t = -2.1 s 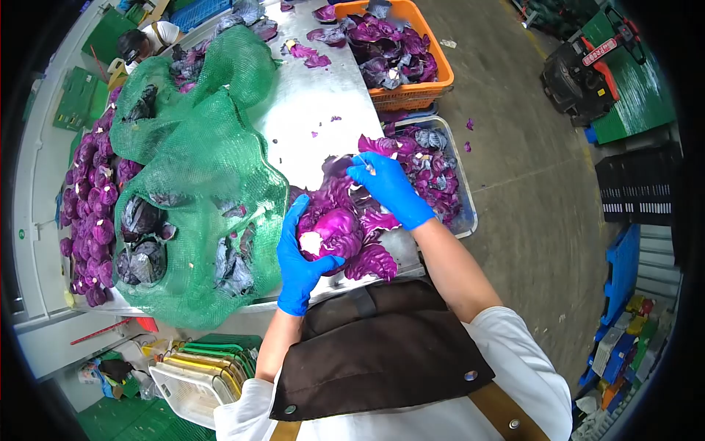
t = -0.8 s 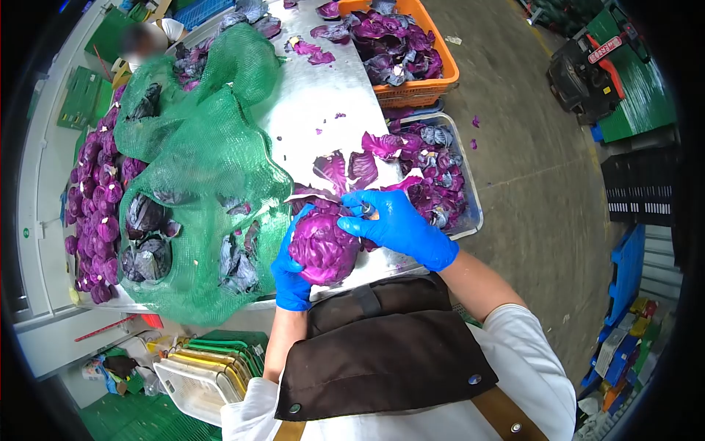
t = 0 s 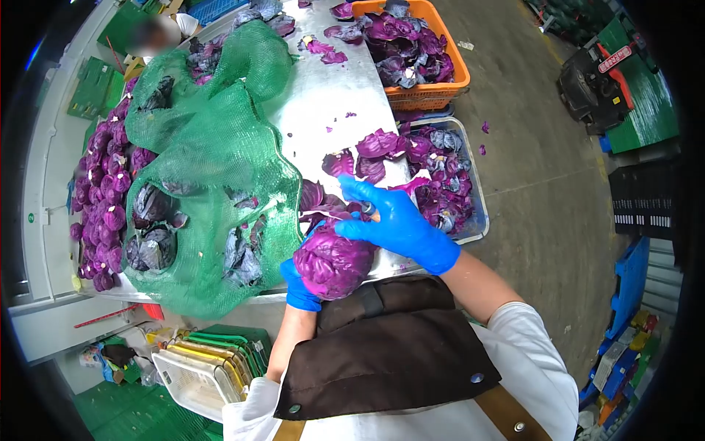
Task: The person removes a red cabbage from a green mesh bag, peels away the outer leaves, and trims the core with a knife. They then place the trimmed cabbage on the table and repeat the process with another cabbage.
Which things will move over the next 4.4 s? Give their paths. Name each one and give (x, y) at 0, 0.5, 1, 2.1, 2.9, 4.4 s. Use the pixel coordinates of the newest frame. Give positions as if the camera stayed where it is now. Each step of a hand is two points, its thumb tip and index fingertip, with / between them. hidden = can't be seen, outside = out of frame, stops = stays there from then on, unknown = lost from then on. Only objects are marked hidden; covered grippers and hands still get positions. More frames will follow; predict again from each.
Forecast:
peeled red cabbage: (333, 260) (314, 235) (321, 222) (262, 242) (202, 282) (74, 213)
small knife: (358, 213) (373, 204) (355, 213) (362, 217) (438, 190) (377, 188)
left hand: (308, 251)/(321, 237) (291, 234)/(313, 205) (287, 229)/(310, 203) (232, 263)/(244, 234) (193, 306)/(200, 274) (78, 240)/(82, 227)
right hand: (345, 223)/(345, 185) (353, 214)/(356, 176) (346, 246)/(347, 223) (363, 241)/(362, 235) (427, 162)/(426, 169) (369, 193)/(366, 198)

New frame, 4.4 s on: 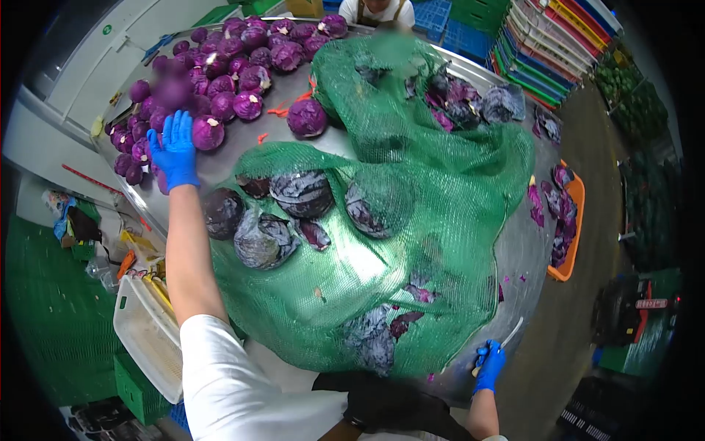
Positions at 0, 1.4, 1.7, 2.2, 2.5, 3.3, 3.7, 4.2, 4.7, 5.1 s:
red cabbage with dark outer leaves: (379, 202) (371, 279) (349, 307) (359, 324) (432, 372) (495, 354) (497, 344) (500, 346) (495, 352) (500, 363)
small knife: (502, 343) hidden (413, 307) (412, 320) (468, 376) (509, 379) (508, 365) (498, 358) (498, 353) (509, 372)
cabbage stem-end slice: hidden hidden hidden hidden hidden hidden hidden hidden (504, 344) (521, 356)
left hand: (152, 132)/(169, 116) (365, 323)/(354, 297) (328, 318)/(311, 295) (331, 346)/(328, 309) (467, 379)/(478, 342) (495, 383)/(516, 347) (499, 373)/(517, 331) (506, 375)/(520, 329) (499, 384)/(514, 340) (507, 383)/(523, 348)
right hand: (494, 342)/(488, 343) (491, 339)/(490, 335) (404, 326)/(414, 297) (393, 356)/(408, 318) (464, 384)/(462, 357) (501, 390)/(506, 382) (505, 372)/(505, 370) (495, 366)/(497, 364) (493, 360)/(503, 343) (504, 379)/(516, 365)

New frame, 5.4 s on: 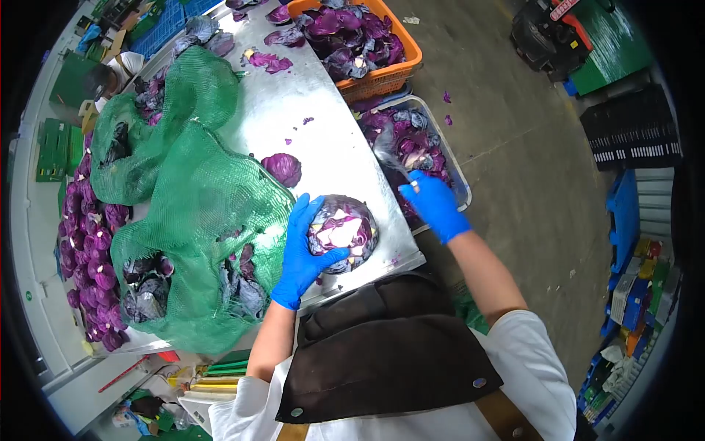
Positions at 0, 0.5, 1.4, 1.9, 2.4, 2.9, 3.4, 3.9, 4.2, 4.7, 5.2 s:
red cabbage with dark outer leaves: (342, 233) (342, 225) (348, 227) (351, 211) (346, 221) (349, 200) (353, 224) (351, 203) (350, 182) (349, 199) (351, 199)
small knife: (403, 173) (354, 206) (347, 195) (348, 168) (368, 202) (339, 174) (391, 153) (362, 162) (347, 176) (381, 148) (375, 173)
left hand: (346, 253)/(315, 201) (362, 247)/(303, 203) (363, 255)/(309, 206) (371, 234)/(312, 182) (357, 255)/(315, 186) (376, 225)/(315, 173) (362, 265)/(327, 193) (373, 231)/(311, 186) (368, 196)/(315, 156) (365, 220)/(313, 173) (350, 221)/(311, 156)
right hand: (404, 191)/(410, 181) (360, 232)/(362, 201) (359, 222)/(360, 186) (356, 181)/(366, 180) (352, 216)/(359, 174) (352, 187)/(356, 169) (387, 170)/(393, 166) (362, 191)/(370, 166) (362, 191)/(376, 152) (367, 159)/(383, 149) (358, 191)/(356, 165)

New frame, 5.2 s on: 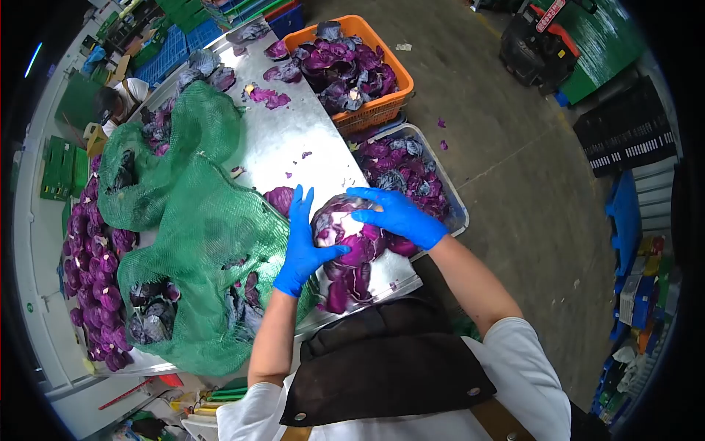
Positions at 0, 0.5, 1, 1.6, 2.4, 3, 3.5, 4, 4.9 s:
red cabbage with dark outer leaves: (347, 228) (343, 220) (355, 227) (349, 222) (351, 225) (355, 220) (366, 232) (354, 236) (343, 227)
small knife: (369, 203) (347, 216) (369, 186) (376, 206) (363, 203) (376, 183) (384, 211) (393, 205) (338, 191)
left hand: (347, 248)/(309, 190) (364, 242)/(305, 199) (371, 254)/(320, 204) (369, 249)/(314, 200) (372, 248)/(319, 201) (374, 244)/(323, 193) (375, 262)/(344, 195) (363, 264)/(331, 207) (368, 242)/(316, 201)
right hand: (353, 221)/(351, 196) (356, 231)/(372, 194) (369, 188)/(385, 200) (359, 228)/(373, 196) (367, 228)/(378, 196) (377, 212)/(375, 201) (379, 235)/(384, 221) (385, 224)/(392, 217) (352, 213)/(351, 197)

